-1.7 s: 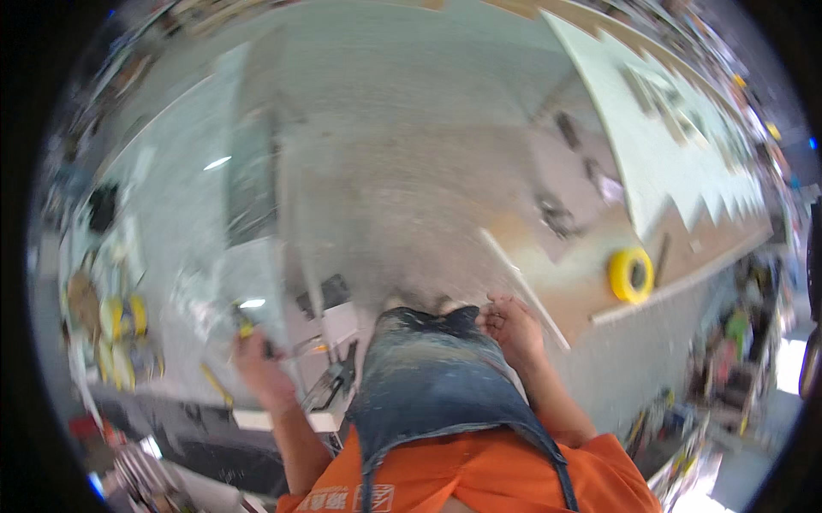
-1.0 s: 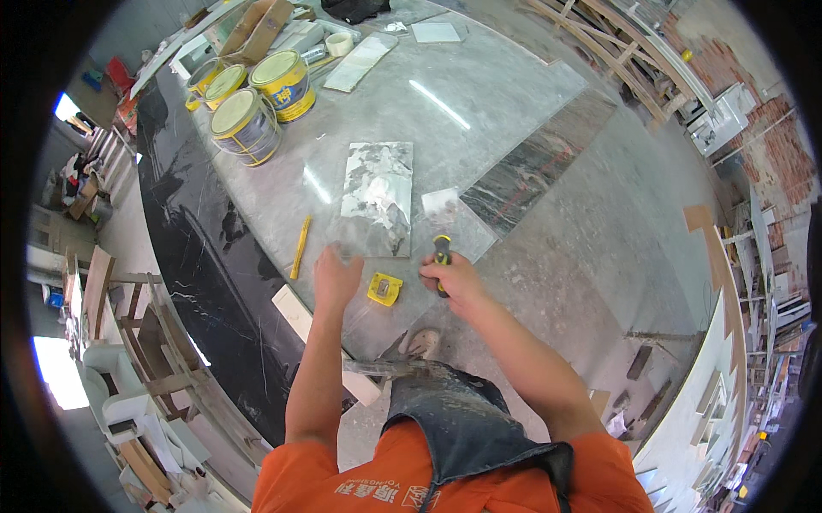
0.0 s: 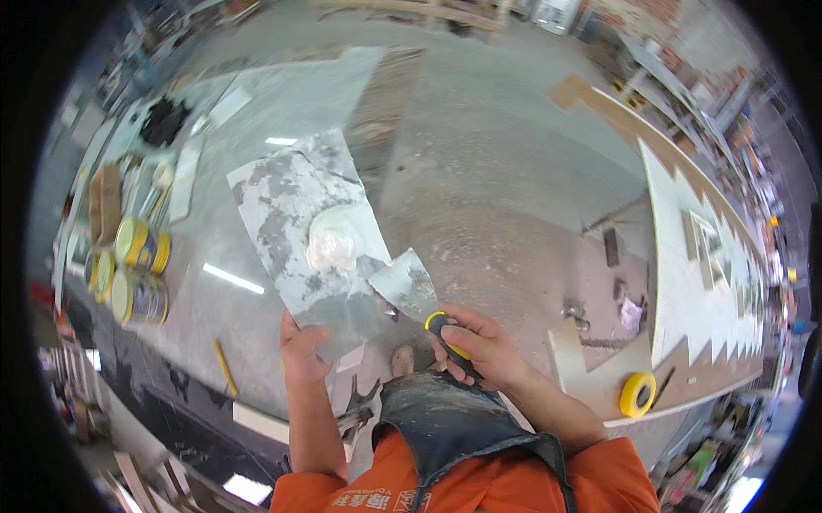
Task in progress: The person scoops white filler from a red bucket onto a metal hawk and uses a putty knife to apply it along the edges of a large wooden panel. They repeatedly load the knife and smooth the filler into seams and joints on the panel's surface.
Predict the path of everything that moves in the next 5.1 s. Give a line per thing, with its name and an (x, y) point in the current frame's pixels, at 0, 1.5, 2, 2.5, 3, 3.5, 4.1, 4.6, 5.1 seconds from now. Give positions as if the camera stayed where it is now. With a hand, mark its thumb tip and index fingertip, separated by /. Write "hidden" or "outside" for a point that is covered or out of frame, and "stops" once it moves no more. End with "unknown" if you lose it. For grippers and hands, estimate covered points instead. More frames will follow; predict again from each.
putty knife with black and yellow handle: (430, 314) (631, 267) (610, 248) (501, 380) (521, 388) (516, 367) (494, 324) (492, 317) (464, 307)
rectangular metal hawk with white filler: (315, 233) (615, 199) (616, 214) (615, 217) (616, 200) (612, 199) (609, 202) stops
left hand: (321, 332)/(314, 280) (583, 150)/(601, 180) (604, 156)/(611, 196) (608, 155)/(616, 195) (615, 143)/(621, 181) (615, 141)/(619, 176) stops
right hand: (449, 331)/(431, 314) (615, 288)/(633, 276) (591, 254)/(608, 252) (492, 366)/(498, 378) (513, 380)/(518, 388) (507, 353)/(508, 367) (485, 313)/(491, 326) (485, 301)/(486, 318) (457, 291)/(453, 309)

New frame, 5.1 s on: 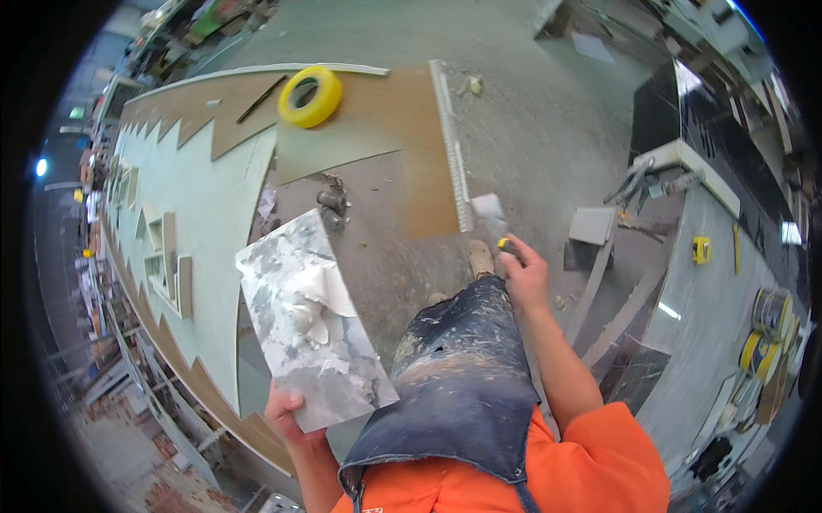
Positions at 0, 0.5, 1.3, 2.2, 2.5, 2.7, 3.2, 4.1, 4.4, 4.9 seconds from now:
putty knife with black and yellow handle: (500, 236) (419, 270) (314, 323) (251, 392) (234, 403) (203, 395) (189, 355) (163, 231) (177, 213) (159, 218)
rectangular metal hawk with white filler: (312, 321) (310, 326) (297, 381) (253, 408) (248, 398) (228, 392) (189, 366) (167, 239) (159, 203) (149, 200)
left hand: (295, 399)/(293, 349) (314, 398)/(314, 351) (322, 434)/(305, 399) (265, 450)/(262, 422) (253, 423)/(252, 403) (234, 418)/(233, 400) (199, 396)/(193, 376) (162, 270)/(165, 251) (151, 232)/(157, 215) (143, 223)/(149, 207)
right hand: (505, 255)/(510, 237) (449, 286)/(424, 258) (335, 324)/(319, 317) (259, 386)/(250, 390) (232, 394)/(230, 393) (202, 388)/(202, 392) (198, 355)/(188, 354) (163, 233)/(166, 233) (174, 219)/(181, 214) (157, 226)/(163, 215)

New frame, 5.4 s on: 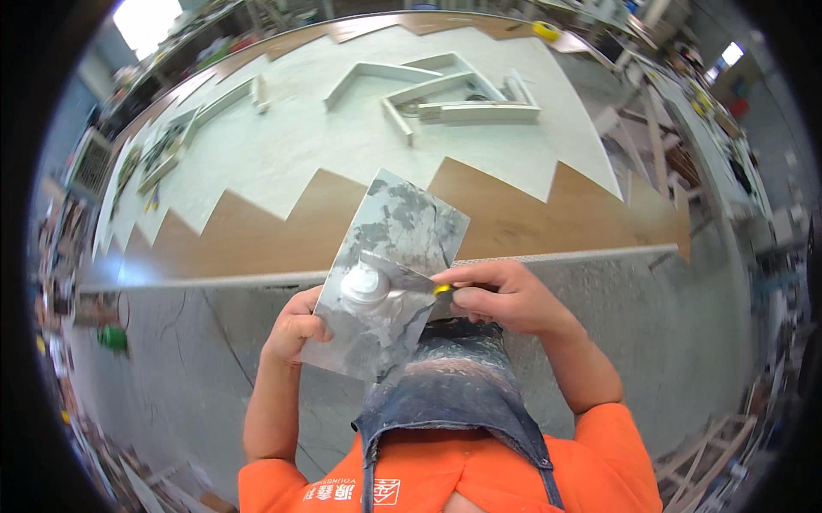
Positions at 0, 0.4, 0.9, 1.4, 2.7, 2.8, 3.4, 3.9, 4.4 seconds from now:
putty knife with black and yellow handle: (430, 286) (460, 305) (467, 325) (543, 371) (653, 310) (644, 313) (625, 337) (627, 316) (557, 333)
rectangular metal hawk with white filler: (383, 276) (391, 266) (390, 258) (402, 246) (385, 235) (381, 233) (366, 228) (353, 237) (337, 241)
left hand: (319, 338)/(352, 296) (326, 301)/(362, 265) (318, 279)/(364, 251) (322, 264)/(361, 238) (301, 256)/(345, 231) (297, 253)/(339, 228) (272, 248)/(308, 222) (259, 258)/(308, 236) (240, 258)/(284, 236)
right hand: (461, 299)/(437, 276) (469, 338)/(466, 307) (483, 363)/(482, 328) (538, 393)/(547, 372) (648, 317)/(648, 312) (638, 321)/(640, 316) (617, 346)/(619, 339) (617, 325)/(621, 319) (543, 338)/(558, 338)

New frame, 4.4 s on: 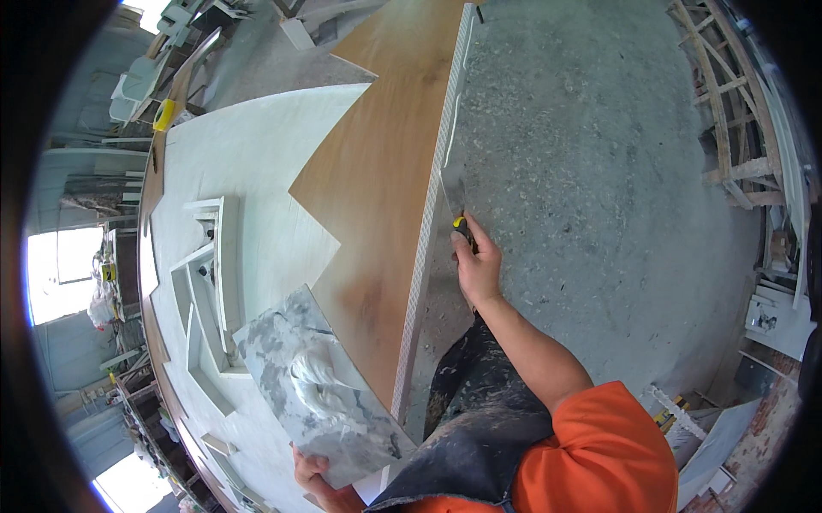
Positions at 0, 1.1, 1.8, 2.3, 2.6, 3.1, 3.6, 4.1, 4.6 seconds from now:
putty knife with black and yellow handle: (457, 217) (444, 280) (433, 169) (436, 232) (445, 268) (413, 257) (409, 315) (422, 340) (317, 495)
rectangular metal hawk with white filler: (319, 389) (305, 396) (307, 398) (304, 407) (307, 429) (311, 434) (309, 440) (306, 454) (289, 472)
left hand: (315, 461)/(307, 423) (307, 454)/(297, 424) (307, 465)/(299, 430) (302, 469)/(294, 437) (305, 483)/(302, 452) (308, 488)/(304, 455) (309, 494)/(305, 462) (304, 498)/(299, 476) (293, 503)/(288, 479)
right hand: (456, 235)/(463, 216) (458, 307)/(447, 289) (434, 185)/(433, 173) (438, 248)/(444, 231) (447, 283)/(443, 265) (412, 275)/(414, 256) (409, 333)/(418, 310) (416, 357)/(421, 333) (334, 505)/(320, 495)

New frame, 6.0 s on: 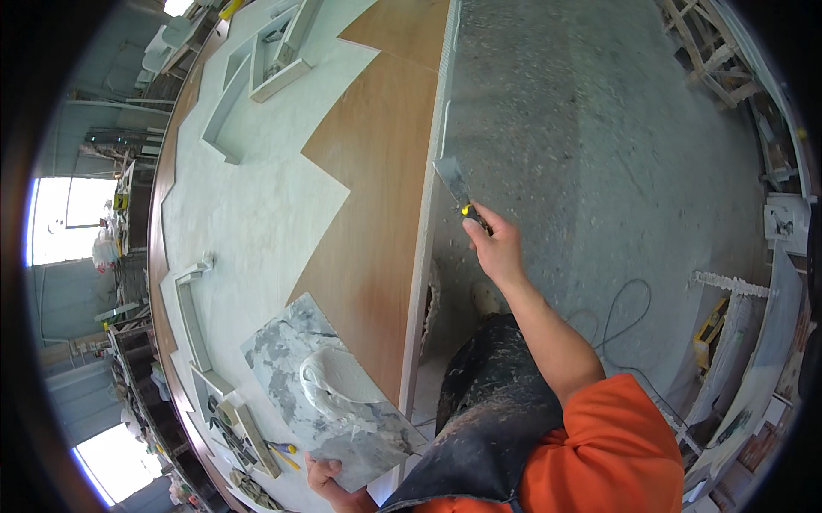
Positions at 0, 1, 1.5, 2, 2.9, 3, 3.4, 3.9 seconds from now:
putty knife with black and yellow handle: (462, 203) (444, 268) (444, 332) (388, 503) (428, 393) (426, 378) (415, 378) (433, 392)
rectangular metal hawk with white filler: (329, 391) (335, 454) (339, 462) (342, 490) (329, 496) (330, 495) (328, 492) (328, 499)
left hand: (332, 464)/(317, 425) (338, 509)/(327, 479) (342, 512)/(333, 489) outside/(340, 500) outside stops
right hand: (467, 222)/(470, 204) (445, 289)/(446, 266) (443, 350)/(452, 327) (412, 509)/(391, 498) (432, 406)/(427, 386) (428, 392)/(424, 373) (416, 395)/(420, 372) (436, 407)/(445, 388)

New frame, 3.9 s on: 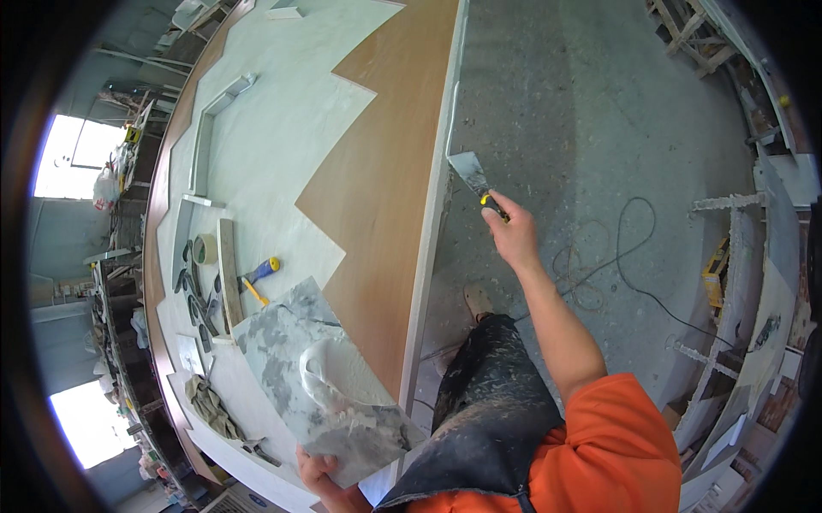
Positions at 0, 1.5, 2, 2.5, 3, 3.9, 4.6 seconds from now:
putty knife with black and yellow handle: (482, 194) (471, 296) (383, 490) (461, 387) (435, 306) (433, 381) (417, 386)
rectangular metal hawk with white filler: (326, 382) (335, 437) (325, 471) (311, 473) (318, 475) (320, 479) (321, 490)
left hand: (323, 460)/(315, 424) (335, 499)/(326, 470) outside/(322, 483) outside/(309, 490) outside/(313, 493) outside/(316, 494) outside/(318, 510)
right hand: (487, 211)/(493, 193) (465, 318)/(469, 297) (409, 497)/(388, 489) (468, 405)/(462, 380) (438, 324)/(438, 302) (436, 395)/(433, 374) (414, 400)/(422, 382)

